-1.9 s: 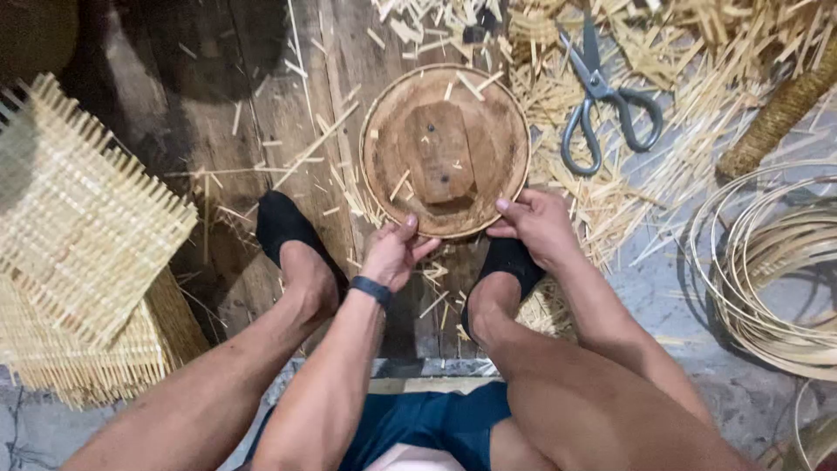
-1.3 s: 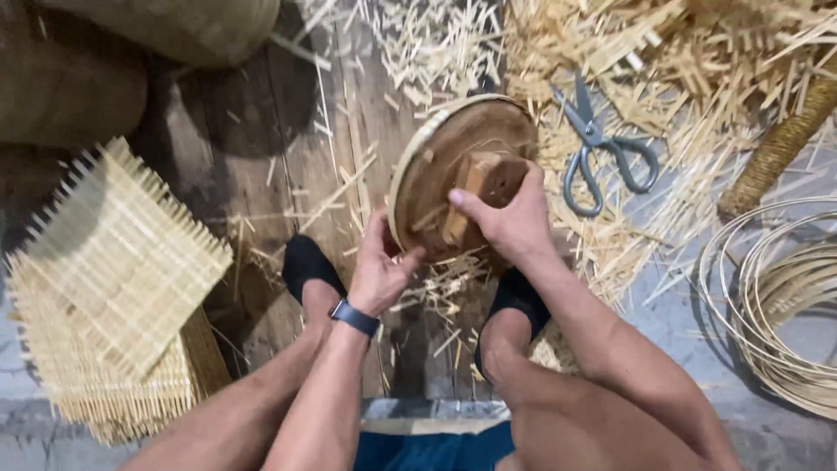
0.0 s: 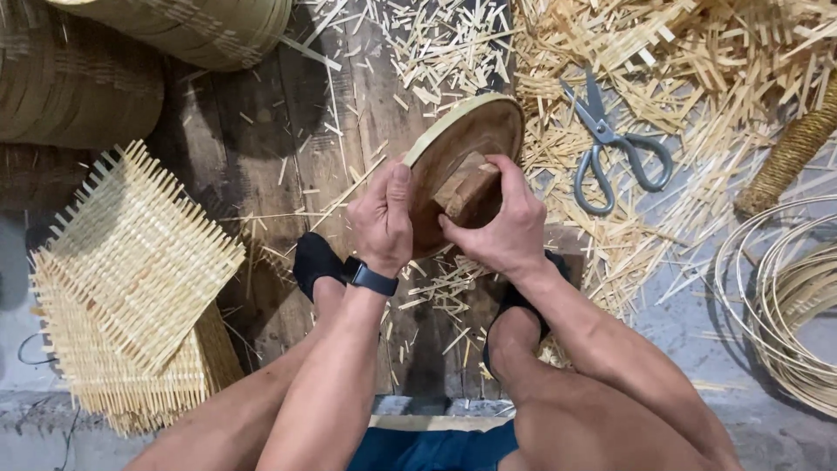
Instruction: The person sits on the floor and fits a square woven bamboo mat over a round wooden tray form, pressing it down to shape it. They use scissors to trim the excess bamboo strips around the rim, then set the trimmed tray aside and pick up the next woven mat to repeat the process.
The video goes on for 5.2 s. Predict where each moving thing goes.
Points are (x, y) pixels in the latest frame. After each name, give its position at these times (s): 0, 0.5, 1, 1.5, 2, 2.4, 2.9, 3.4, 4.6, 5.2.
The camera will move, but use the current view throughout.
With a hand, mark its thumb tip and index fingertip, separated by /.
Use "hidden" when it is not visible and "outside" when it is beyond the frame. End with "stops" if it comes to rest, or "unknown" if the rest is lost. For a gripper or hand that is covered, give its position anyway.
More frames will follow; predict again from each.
round wooden form with block handle: (464, 178) (480, 190) (668, 195) (666, 181) (672, 189) (616, 192) (453, 184) (447, 176) hidden hidden
round woven bamboo tray: (451, 167) (440, 168) (443, 181) (445, 122) outside outside hidden hidden hidden hidden
woven bamboo mat: (141, 255) (141, 255) (141, 255) (141, 255) (141, 255) (141, 255) (141, 255) (97, 241) (472, 180) (468, 183)
left hand: (402, 172)/(403, 157) (390, 166)/(409, 185) (368, 216)/(366, 209) (377, 200)/(398, 186) outside outside (372, 195)/(340, 158) (161, 217)/(167, 206) (397, 190)/(363, 172) (368, 170)/(336, 151)
right hand: (445, 217)/(492, 154) (471, 231)/(512, 163) (729, 242)/(735, 172) (691, 219)/(705, 178) (694, 212)/(704, 200) (660, 211)/(660, 171) (522, 191)/(514, 184) (557, 172)/(555, 171) (705, 221)/(733, 204) outside

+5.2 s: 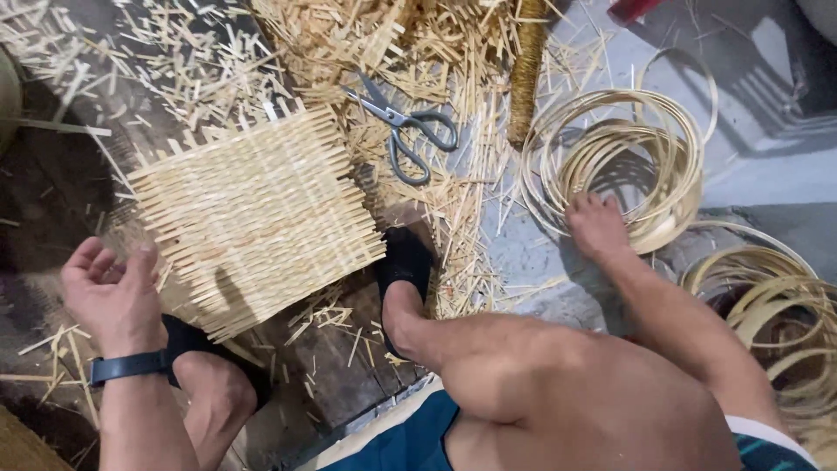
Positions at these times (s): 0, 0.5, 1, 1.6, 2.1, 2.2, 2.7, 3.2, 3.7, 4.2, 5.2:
woven bamboo mat: (259, 216) (259, 216) (259, 216) (259, 216) (259, 216) (259, 216) (259, 216) (259, 216) (259, 216) (259, 216) (273, 192)
thin bamboo hoop: hidden (632, 109) (603, 31) (325, 268) (306, 268) (265, 220) (270, 199) (276, 206) (285, 206) (287, 210) (289, 198)
left hand: (148, 247)/(99, 243) (158, 247)/(118, 241) (205, 222)/(183, 206) (190, 194)/(256, 197) (165, 165)/(248, 217) (112, 211)/(142, 184) (110, 168)/(135, 196) (201, 234)/(192, 233) (210, 232)/(201, 237) (217, 241)/(204, 243) (251, 142)/(250, 140)
right hand: (578, 223)/(573, 215) (567, 159)/(575, 137) (551, 120)/(557, 120) (243, 199)/(245, 180) (228, 202)/(223, 167) (252, 101)/(274, 99) (327, 102)/(319, 138) (342, 171)/(343, 160) (349, 174)/(351, 166) (350, 177)/(356, 169) (291, 291)/(263, 233)

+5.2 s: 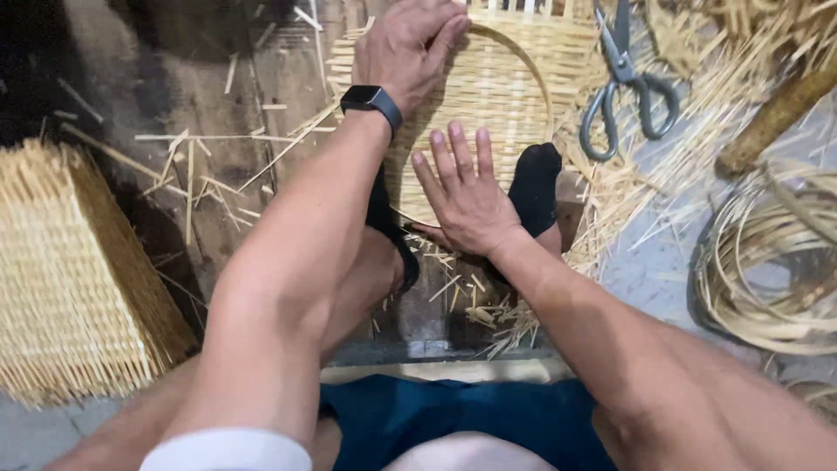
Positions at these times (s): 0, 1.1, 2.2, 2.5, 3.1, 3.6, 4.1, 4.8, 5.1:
woven bamboo mat: (464, 115) (457, 136) (466, 128) (471, 114) (453, 129) (448, 138) (447, 140) (447, 123) (462, 32)
thin bamboo hoop: (464, 124) (454, 145) (460, 143) (466, 125) (450, 134) (444, 142) (443, 144) (445, 125) (453, 28)
left hand: (460, 33)/(455, 27) (449, 38)/(448, 23) (451, 31)/(452, 22) (455, 11)/(452, 8) (447, 22)/(440, 37) (441, 36)/(424, 54) (436, 28)/(423, 19) (399, 36)/(370, 36) outside
right hand: (412, 225)/(418, 151) (456, 221)/(454, 203) (418, 236)/(417, 167) (399, 202)/(414, 155) (475, 30)/(472, 30) (501, 51)/(508, 74) (462, 0)/(470, 11) (469, 29)/outside (718, 111)/(730, 118)

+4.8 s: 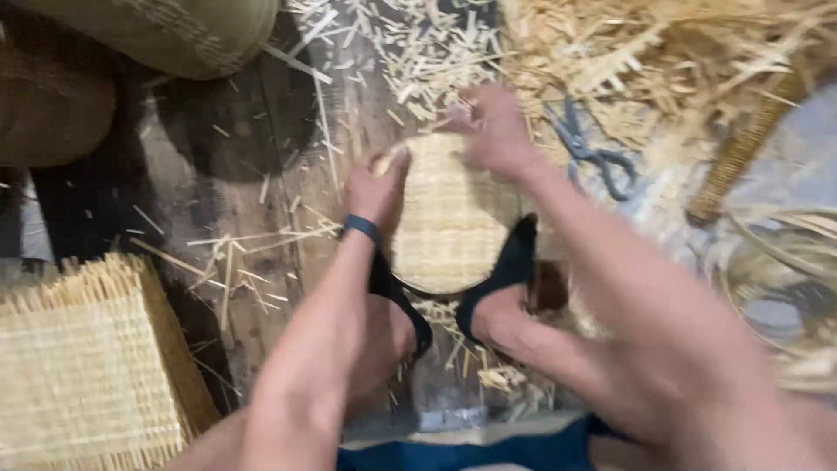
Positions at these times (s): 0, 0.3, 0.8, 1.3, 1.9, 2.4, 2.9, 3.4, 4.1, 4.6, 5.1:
round wooden form with block handle: hidden hidden (445, 181) (448, 207) (442, 206) (447, 210) (447, 212) (454, 207) (452, 202) (449, 197) (449, 212)
woven bamboo mat: (447, 212) (440, 151) (445, 181) (448, 207) (442, 206) (447, 210) (447, 212) (454, 207) (452, 202) (449, 197) (449, 212)
thin bamboo hoop: (447, 212) (440, 148) hidden hidden hidden hidden hidden hidden hidden hidden hidden
grey metal scissors: (581, 150) (581, 150) (568, 156) (586, 171) (552, 194) (524, 174) (521, 169) (530, 172) (521, 162) (521, 162) (512, 166)
left hand: (402, 151)/(380, 151) (419, 125)/(395, 112) (476, 228)/(410, 160) (460, 258)/(477, 183) (468, 230)/(438, 163) (459, 247)/(465, 172) (449, 255)/(479, 191) (485, 232)/(424, 167) (481, 235)/(455, 162) (483, 218)/(421, 156) (464, 243)/(452, 163)
right hand: (455, 140)/(462, 97) (679, 178)/(696, 180) (575, 202)/(596, 172) (560, 202)/(570, 204) (552, 217)/(577, 197) (533, 191)/(564, 168) (544, 183)/(555, 172) (554, 192)/(570, 181) (552, 181)/(561, 170) (556, 177)/(572, 171) (528, 179)/(556, 163)

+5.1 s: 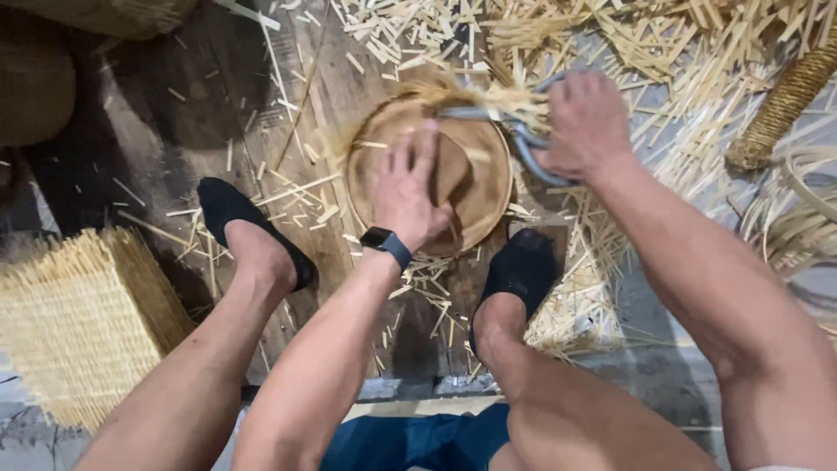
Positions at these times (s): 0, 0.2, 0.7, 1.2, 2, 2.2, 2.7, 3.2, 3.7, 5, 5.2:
round wooden form with block handle: (429, 177) (427, 175) (421, 172) (429, 168) (431, 179) (440, 198) (439, 195) (434, 200) (439, 165) (449, 159) (471, 177)
woven bamboo mat: (429, 177) (427, 175) (421, 172) (429, 168) (431, 178) (439, 197) (438, 195) (434, 200) (438, 166) (436, 132) (403, 151)
grey metal scissors: (513, 115) (523, 120) (515, 116) (506, 111) (598, 76) (606, 111) stops
left hand: (449, 211)/(428, 120) (436, 213)/(437, 126) (474, 192)/(431, 138) (470, 210)/(452, 145) (469, 210)/(440, 159) (433, 128)/(414, 95) (472, 114)/(458, 110) (361, 193)/(355, 193) (407, 233)/(410, 236) (399, 145)/(397, 116) (330, 131)/(334, 109)
right hand: (532, 130)/(568, 108) (567, 134)/(582, 128) (544, 137)/(570, 102) (540, 129)/(570, 99) (595, 122)/(638, 107) (531, 165)/(548, 161) (508, 175)/(517, 173) (505, 200)/(509, 203) (497, 212)/(493, 212) (429, 209)/(495, 126) (478, 230)/(509, 140)

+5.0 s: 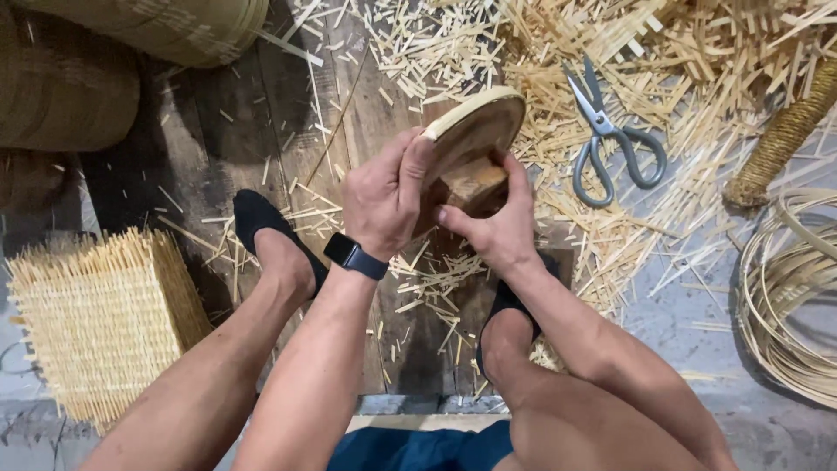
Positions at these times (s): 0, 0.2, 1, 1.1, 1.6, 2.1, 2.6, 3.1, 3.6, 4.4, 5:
round wooden form with block handle: (464, 167) (483, 189) (650, 179) (647, 179) (643, 175) (642, 185) (510, 172) (427, 184) (427, 184) hidden hidden
woven bamboo mat: (455, 147) (425, 160) (423, 165) (423, 165) (270, 84) outside hidden hidden hidden hidden hidden
woven bamboo mat: (94, 324) (94, 324) (94, 324) (94, 324) (94, 324) (94, 324) (94, 324) (49, 329) outside (443, 187) (438, 187)
left hand: (425, 145)/(424, 127) (369, 134)/(372, 122) (374, 245)/(401, 228) (387, 247)/(410, 228) outside outside (427, 163)/(426, 154) (180, 305)/(100, 294) (47, 251)/(58, 262) (377, 210)/(368, 209) (363, 213)/(350, 208)
right hand: (444, 212)/(505, 149) (486, 231)/(517, 162) (617, 194)/(682, 162) (618, 192)/(679, 161) (610, 190)/(674, 158) (607, 188)/(702, 143) (604, 157)/(569, 143) (523, 185)/(511, 190) (533, 175)/(522, 179) (520, 202)/(527, 190) outside

